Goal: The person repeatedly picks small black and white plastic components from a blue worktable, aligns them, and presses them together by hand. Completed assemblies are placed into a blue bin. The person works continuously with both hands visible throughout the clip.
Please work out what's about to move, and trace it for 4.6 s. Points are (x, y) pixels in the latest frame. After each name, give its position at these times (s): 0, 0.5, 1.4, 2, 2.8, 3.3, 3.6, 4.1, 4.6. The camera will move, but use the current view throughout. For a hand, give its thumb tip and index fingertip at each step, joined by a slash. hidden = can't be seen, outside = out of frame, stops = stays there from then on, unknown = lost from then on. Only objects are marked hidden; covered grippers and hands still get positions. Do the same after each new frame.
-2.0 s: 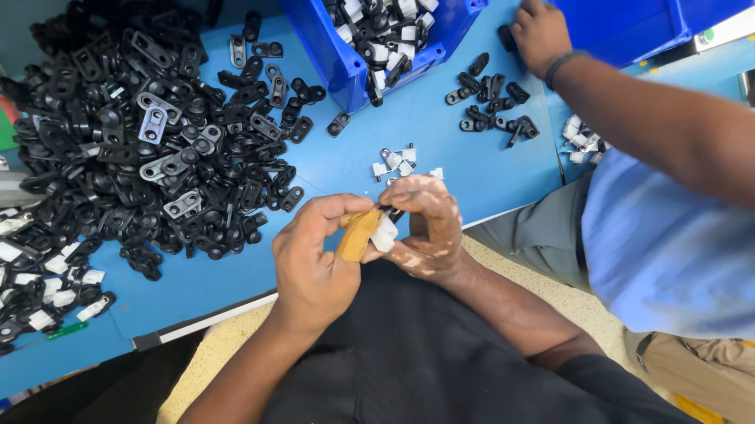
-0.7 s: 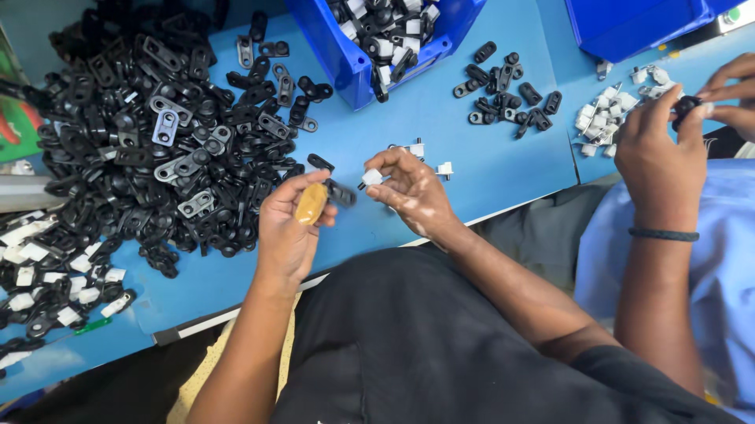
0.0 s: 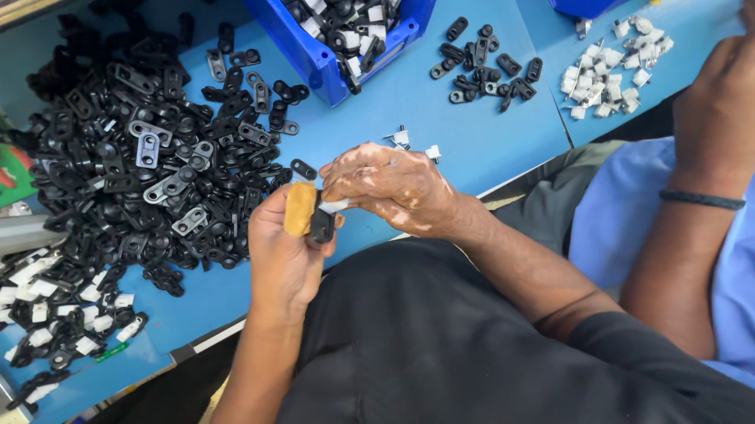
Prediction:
black oval plastic plate: (321, 225) (338, 226) (353, 217) (363, 210) (353, 211) (347, 211) (352, 223) (394, 108) hidden
white plastic block with pin: (334, 206) (334, 207) (343, 230) (350, 245) (357, 225) (353, 230) (355, 244) (414, 128) hidden
left hand: (306, 194)/(322, 198) (328, 220)/(310, 205) (348, 214)/(339, 197) (348, 238)/(337, 197) (341, 219)/(317, 198) (318, 201)/(313, 187) (319, 210)/(313, 191) (320, 197)/(317, 177) (319, 160)/(313, 144)
right hand: (354, 202)/(335, 194) (349, 213)/(336, 193) (361, 232)/(370, 195) (362, 238)/(383, 195) (352, 215)/(357, 200) (345, 240)/(362, 207) (345, 255)/(374, 221) (413, 154)/(413, 96) (380, 190)/(373, 173)

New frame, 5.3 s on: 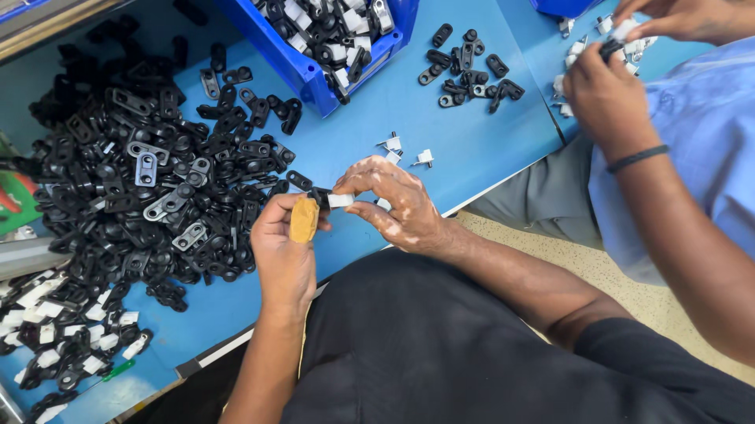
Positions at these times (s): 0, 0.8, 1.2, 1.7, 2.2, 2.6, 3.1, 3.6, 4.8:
black oval plastic plate: (320, 199) (323, 231) (324, 210) (327, 229) (328, 213) (327, 211) (324, 209) (346, 206) hidden
white plastic block with pin: (341, 200) (338, 221) (336, 203) (333, 213) (358, 225) (353, 228) (355, 202) (343, 239) hidden
left hand: (313, 205)/(316, 202) (320, 216)/(332, 215) (329, 226)/(316, 208) (307, 218)/(287, 206) (325, 223)/(297, 216) (321, 223)/(295, 206) (306, 225)/(283, 224) (322, 222)/(301, 212) (309, 193)/(301, 168)
right hand: (349, 209)/(342, 190) (356, 215)/(339, 216) (341, 212)/(332, 185) (335, 222)/(340, 186) (338, 226)/(340, 210) (345, 228)/(344, 210) (334, 216)/(335, 194) (334, 257)/(345, 219) (393, 183)/(386, 173)

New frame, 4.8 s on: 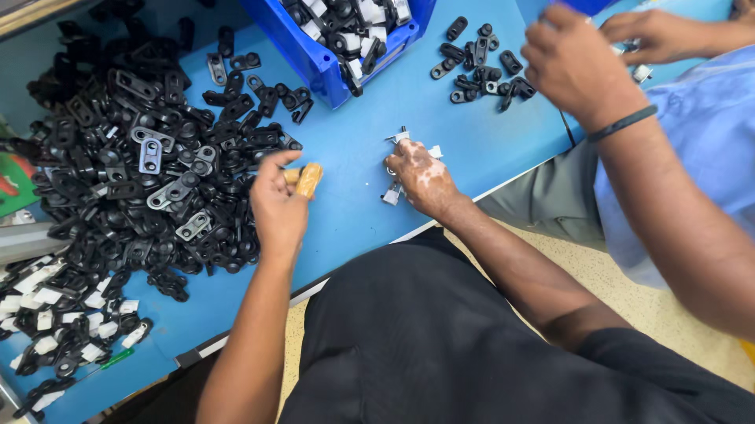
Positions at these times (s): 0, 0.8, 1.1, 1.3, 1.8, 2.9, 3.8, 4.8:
black oval plastic plate: hidden (327, 201) (333, 211) (327, 214) (317, 224) (329, 197) (321, 212) (343, 209)
white plastic block with pin: hidden (349, 184) (342, 187) (340, 192) (331, 209) (340, 195) (353, 204) (348, 230)
left hand: (309, 183)/(301, 157) (312, 204)/(307, 190) (305, 207)/(314, 195) (309, 203)/(318, 198) (304, 216)/(323, 207) (330, 218)/(306, 186) (309, 230)/(288, 214) (314, 216)/(305, 195)
right hand: (394, 175)/(388, 165) (351, 194)/(347, 177) (353, 195)/(338, 174) (347, 204)/(334, 179) (347, 210)/(335, 208) (333, 211)/(338, 178) (329, 221)/(334, 209) (332, 259)/(354, 215)

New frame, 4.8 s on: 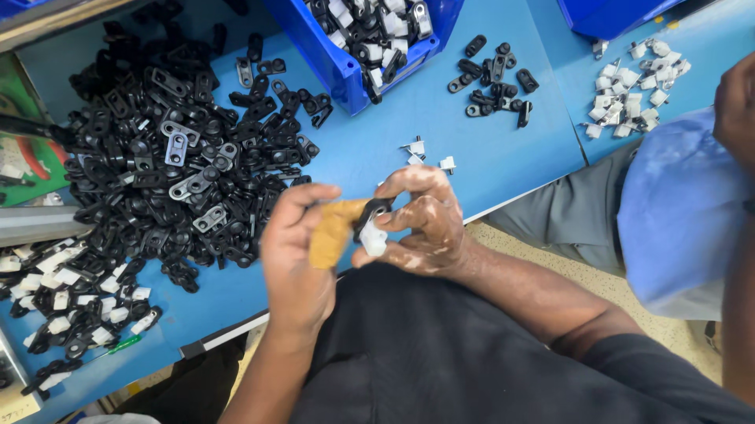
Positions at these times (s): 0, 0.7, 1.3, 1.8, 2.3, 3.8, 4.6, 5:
black oval plastic plate: (370, 217) (398, 193) hidden hidden hidden hidden hidden hidden
white plastic block with pin: (374, 238) (411, 207) hidden hidden hidden hidden hidden hidden
black oval plastic plate: hidden hidden (297, 192) (336, 222) (326, 220) (360, 210) (351, 214) (359, 218)
white plastic block with pin: hidden (382, 191) (371, 199) (356, 203) (351, 214) (393, 212) (361, 235) (365, 238)
left hand: (342, 222)/(334, 200) (359, 245)/(344, 232) (302, 217)/(293, 184) (317, 213)/(335, 213) (316, 216)/(333, 214) (361, 229)/(334, 198) (332, 200)/(317, 190) (336, 212)/(320, 192)
right hand: (355, 265)/(381, 223) (405, 218)/(390, 177) (384, 205)/(373, 194) (364, 214)/(354, 188) (358, 215)/(351, 214) (367, 225)/(373, 202) (358, 244)/(359, 212) (354, 249)/(371, 214)

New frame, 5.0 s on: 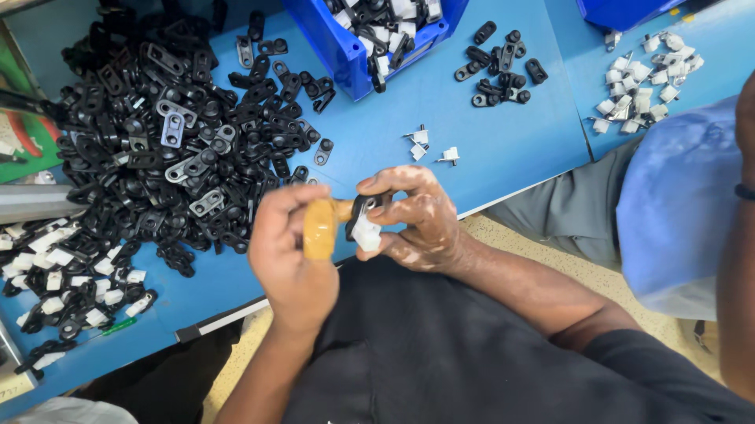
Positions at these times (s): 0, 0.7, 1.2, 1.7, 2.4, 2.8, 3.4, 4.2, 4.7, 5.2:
black oval plastic plate: (361, 213) (380, 119) hidden hidden hidden hidden hidden hidden hidden hidden
white plastic block with pin: (367, 234) (390, 133) hidden hidden hidden hidden hidden hidden hidden hidden
black oval plastic plate: hidden hidden hidden (338, 198) (353, 192) (345, 218) (347, 193) (353, 191) (346, 220) (355, 226)
white plastic block with pin: hidden (421, 196) (398, 195) (374, 194) (371, 191) (364, 206) (366, 195) (365, 197) (373, 232) (357, 248)
left hand: (338, 207)/(322, 186) (326, 210)/(323, 189) (305, 199)/(310, 185) (324, 189)/(321, 179) (343, 211)/(342, 186) (334, 197)/(350, 206) (352, 212)/(331, 180) (339, 212)/(320, 199) (342, 234)/(317, 213) (334, 221)/(319, 208)
right hand: (355, 244)/(374, 209) (397, 158)/(411, 114) (404, 201)/(398, 179) (374, 203)/(361, 180) (376, 203)/(370, 185) (376, 205)/(368, 201) (362, 216)/(364, 183) (363, 210)/(378, 181) (354, 233)/(359, 222) (358, 259)/(358, 229)

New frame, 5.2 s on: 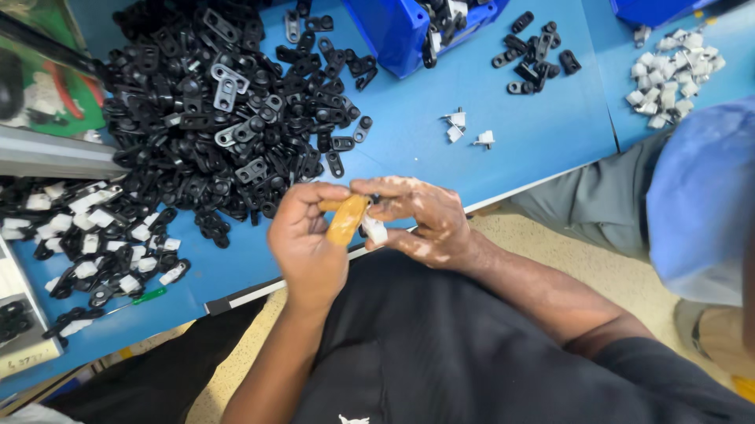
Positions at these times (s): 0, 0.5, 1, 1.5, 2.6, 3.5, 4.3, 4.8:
black oval plastic plate: (372, 206) (397, 203) (438, 102) hidden hidden hidden hidden hidden
white plastic block with pin: (375, 230) (396, 221) (446, 112) hidden hidden hidden hidden hidden
black oval plastic plate: hidden hidden hidden (349, 165) (360, 178) (394, 192) (372, 191) (375, 174)
white plastic block with pin: (454, 133) (454, 133) hidden hidden (393, 165) (393, 171) (381, 177) (390, 172)
left hand: (350, 200)/(336, 186) (370, 202)/(365, 177) (349, 164)/(347, 144) (340, 166)/(345, 147) (352, 170)/(369, 167) (380, 190)/(371, 166) (357, 175)/(356, 164) (367, 187)/(351, 161)
right hand: (372, 241)/(376, 210) (381, 241)/(412, 206) (444, 142)/(465, 68) (409, 155)/(405, 127) (396, 171)/(391, 154) (396, 178)/(387, 155) (374, 196)/(373, 164) (375, 191)/(382, 157)

